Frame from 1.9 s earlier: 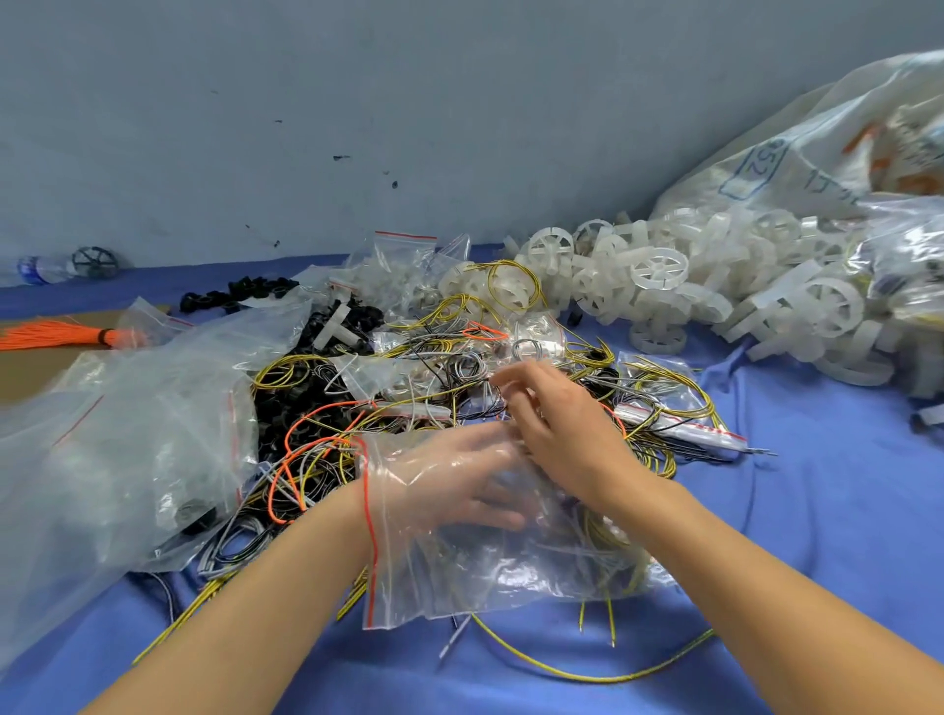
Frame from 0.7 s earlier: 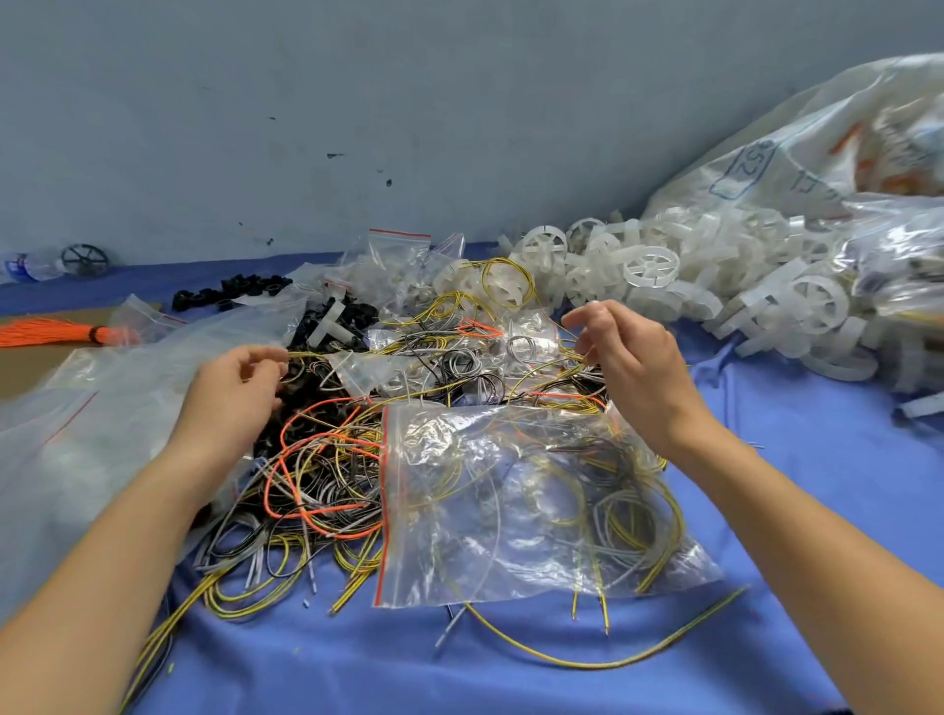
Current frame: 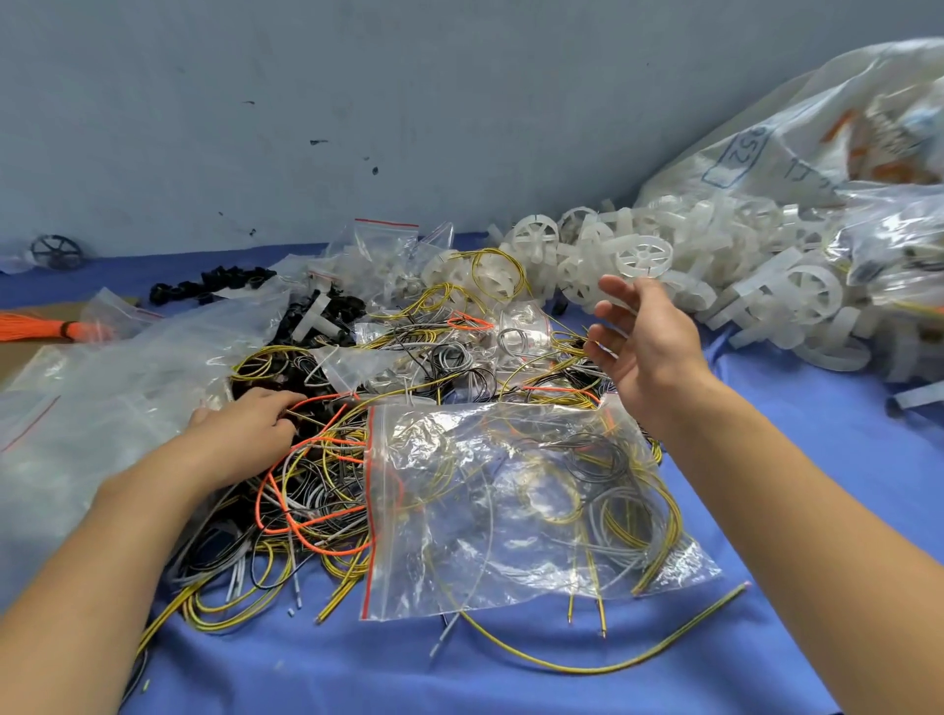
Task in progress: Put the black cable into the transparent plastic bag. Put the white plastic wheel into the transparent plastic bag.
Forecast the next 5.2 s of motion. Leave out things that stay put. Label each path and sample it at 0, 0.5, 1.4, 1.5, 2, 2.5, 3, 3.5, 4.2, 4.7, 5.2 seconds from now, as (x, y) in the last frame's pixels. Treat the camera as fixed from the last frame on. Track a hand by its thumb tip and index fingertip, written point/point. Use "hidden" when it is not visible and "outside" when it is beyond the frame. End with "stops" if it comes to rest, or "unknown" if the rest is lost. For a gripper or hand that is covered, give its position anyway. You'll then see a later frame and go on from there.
large clear zip bag with red seal: (524, 509) (524, 509) (524, 509) (524, 509) (505, 522) (520, 525) (533, 523) (525, 540) (512, 550) stops
small black plastic cap: hidden hidden (276, 362) (325, 405) (435, 493) (570, 527) stops
left hand: (282, 418)/(302, 390) (288, 415)/(292, 407) (282, 354)/(289, 342) (317, 400)/(340, 384) (429, 492)/(439, 486) (420, 470)/(445, 465) (485, 399)/(515, 388) (477, 470)/(493, 469) (466, 459)/(487, 461) stops
right hand: (632, 280)/(595, 282) (627, 287)/(585, 293) (558, 297)/(523, 317) (524, 315)/(497, 332) (430, 414)/(415, 393) (471, 376)/(437, 368) (541, 351)/(520, 345) (540, 388)/(520, 389) (528, 381)/(514, 385) (596, 374)/(594, 352) (612, 376)/(605, 358)

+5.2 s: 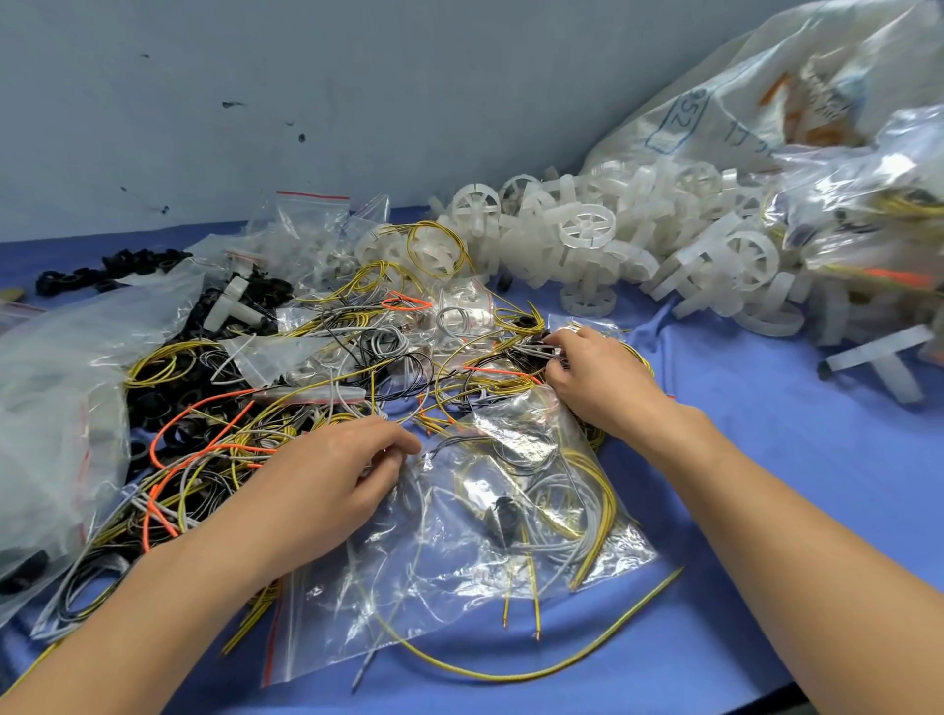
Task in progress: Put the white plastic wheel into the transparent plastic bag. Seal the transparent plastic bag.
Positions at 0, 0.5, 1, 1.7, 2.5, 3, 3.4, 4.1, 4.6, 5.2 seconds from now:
small zip bag of metal parts: (590, 346) (592, 343) (674, 348) (718, 337) (941, 198) (605, 307) (225, 271) hidden (171, 259) (180, 288)
left hand: (400, 452)/(423, 446) (406, 451)/(425, 451) (556, 308)/(566, 314) (585, 326)/(591, 330) (609, 293)/(625, 278) (392, 341)/(426, 301) (289, 319)/(328, 346) (269, 270)/(321, 293) (356, 359)/(397, 377) (329, 371)/(363, 364)
right hand: (555, 353)/(549, 335) (567, 324)/(560, 313) (643, 334)/(628, 323) (617, 316)/(613, 319) (755, 218)/(763, 204) (456, 308)/(407, 282) (345, 337)/(309, 368) (403, 265)/(354, 312) (392, 305)/(359, 318) (374, 383)/(349, 375)

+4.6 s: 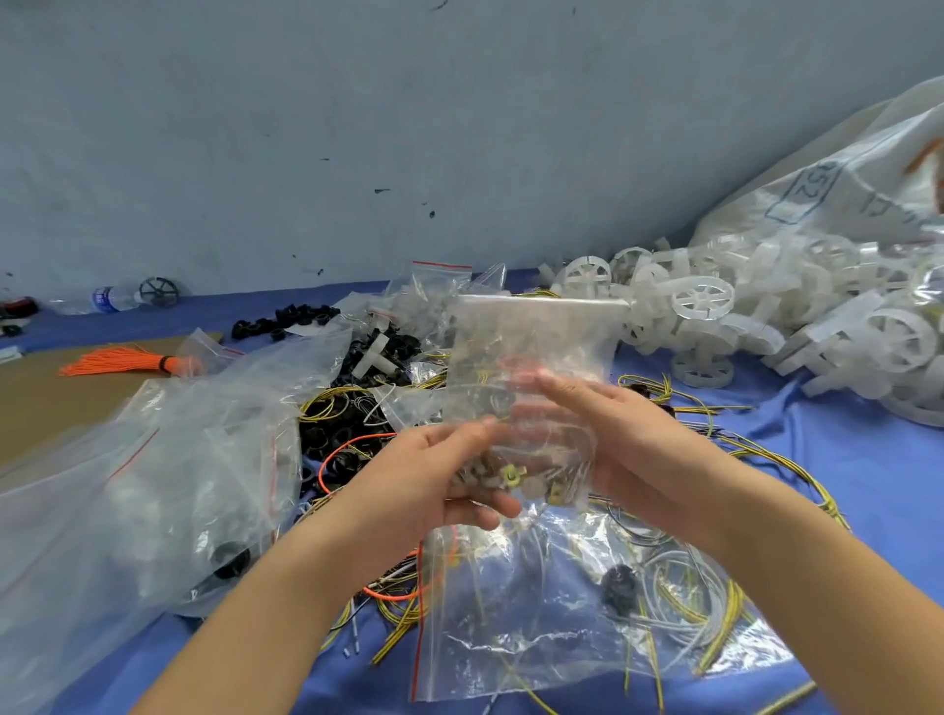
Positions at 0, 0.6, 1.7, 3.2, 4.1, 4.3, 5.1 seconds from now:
large clear zip bag with red seal: (575, 597) (575, 597) (575, 597) (575, 597) (575, 597) (575, 597) (570, 574)
small zip bag of metal parts: (528, 405) (510, 403) (516, 397) (486, 413) (455, 462) (419, 489) (330, 483)
left hand: (504, 423)/(532, 440) (481, 431)/(502, 425) (463, 459)/(488, 429) (453, 420)/(472, 420) (404, 413)/(431, 446) (392, 497)/(415, 470) (295, 504)/(321, 472)
right hand: (538, 381)/(504, 387) (518, 445)/(493, 435) (544, 445)/(498, 427) (505, 439)/(493, 417) (505, 443)/(510, 421) (449, 490)/(465, 468) (449, 487)/(426, 503)

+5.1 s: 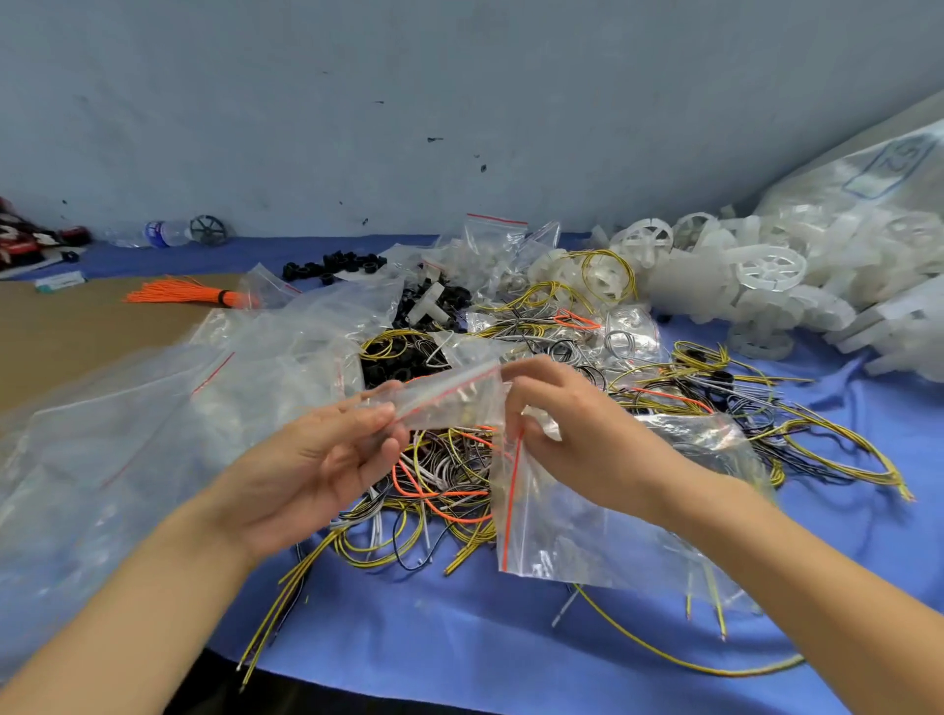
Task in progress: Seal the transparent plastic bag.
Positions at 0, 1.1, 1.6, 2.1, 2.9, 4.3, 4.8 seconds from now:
large clear zip bag with red seal: (627, 516) (634, 537) (630, 532) (625, 535) (603, 527) stops
small zip bag of metal parts: (435, 398) hidden hidden (609, 563) stops
white plastic wheel: hidden hidden hidden hidden hidden (685, 361) (582, 359)
right hand: (524, 422)/(507, 432) (536, 423)/(513, 428) (603, 420)/(595, 419) (651, 373)/(629, 368) (893, 363)/(871, 351) (684, 295)/(650, 286) (593, 306)/(561, 304)

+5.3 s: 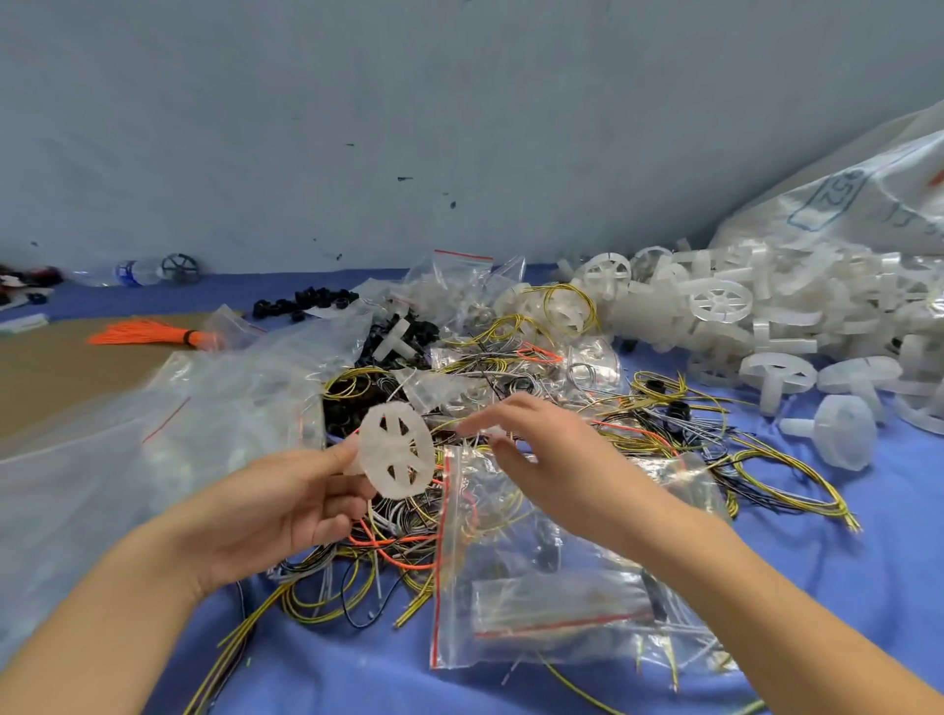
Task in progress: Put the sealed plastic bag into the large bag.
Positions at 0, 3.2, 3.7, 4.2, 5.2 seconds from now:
white plastic wheel: (395, 450) hidden hidden (640, 537) (640, 537)
white plastic wheel: (839, 431) (839, 431) (839, 431) (839, 431) (763, 386)
right hand: (493, 439)/(451, 428) (476, 464)/(449, 483) (545, 384)/(506, 383) (710, 374)/(681, 362) (749, 386)/(751, 378)

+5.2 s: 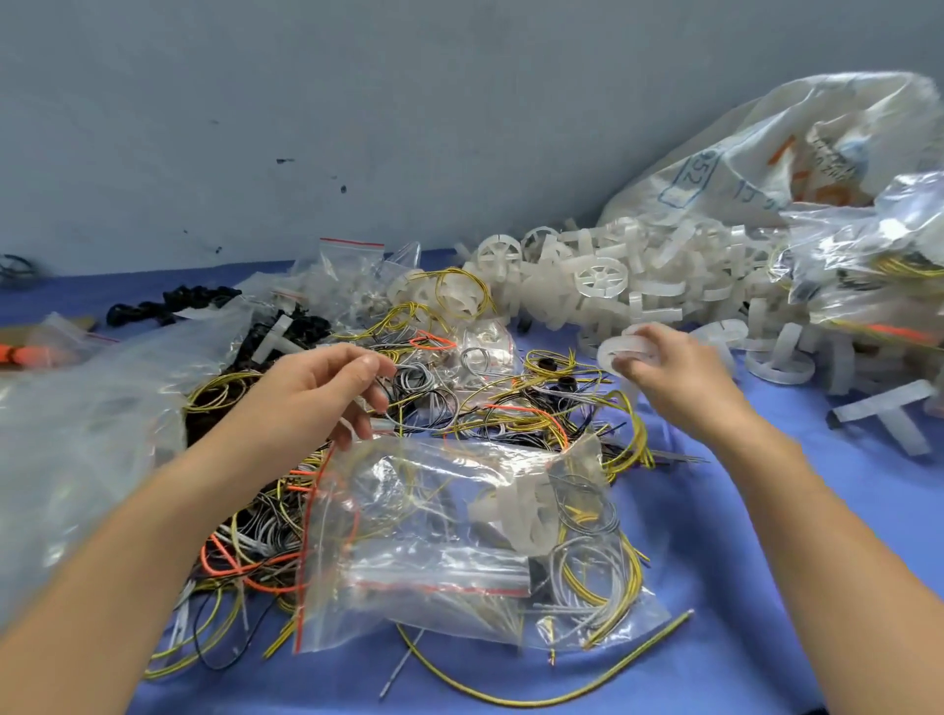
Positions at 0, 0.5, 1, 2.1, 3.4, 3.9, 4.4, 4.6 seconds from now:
large clear zip bag with red seal: (465, 543) (465, 543) (473, 543) (478, 534) (474, 547) (470, 545) (463, 518) (447, 469)
white plastic wheel: (630, 355) (371, 344) (280, 510) (384, 516) hidden hidden (443, 512) (443, 512)
left hand: (373, 360)/(397, 370) (378, 354)/(385, 338) (283, 472)/(286, 504) (372, 496)/(401, 506) unknown
right hand: (619, 357)/(623, 349) (378, 337)/(396, 319) (382, 411)/(388, 432) (369, 418)/(343, 418) (367, 419)/(322, 430) (369, 423)/(325, 436) (365, 399)/(382, 430) (398, 330)/(396, 350)

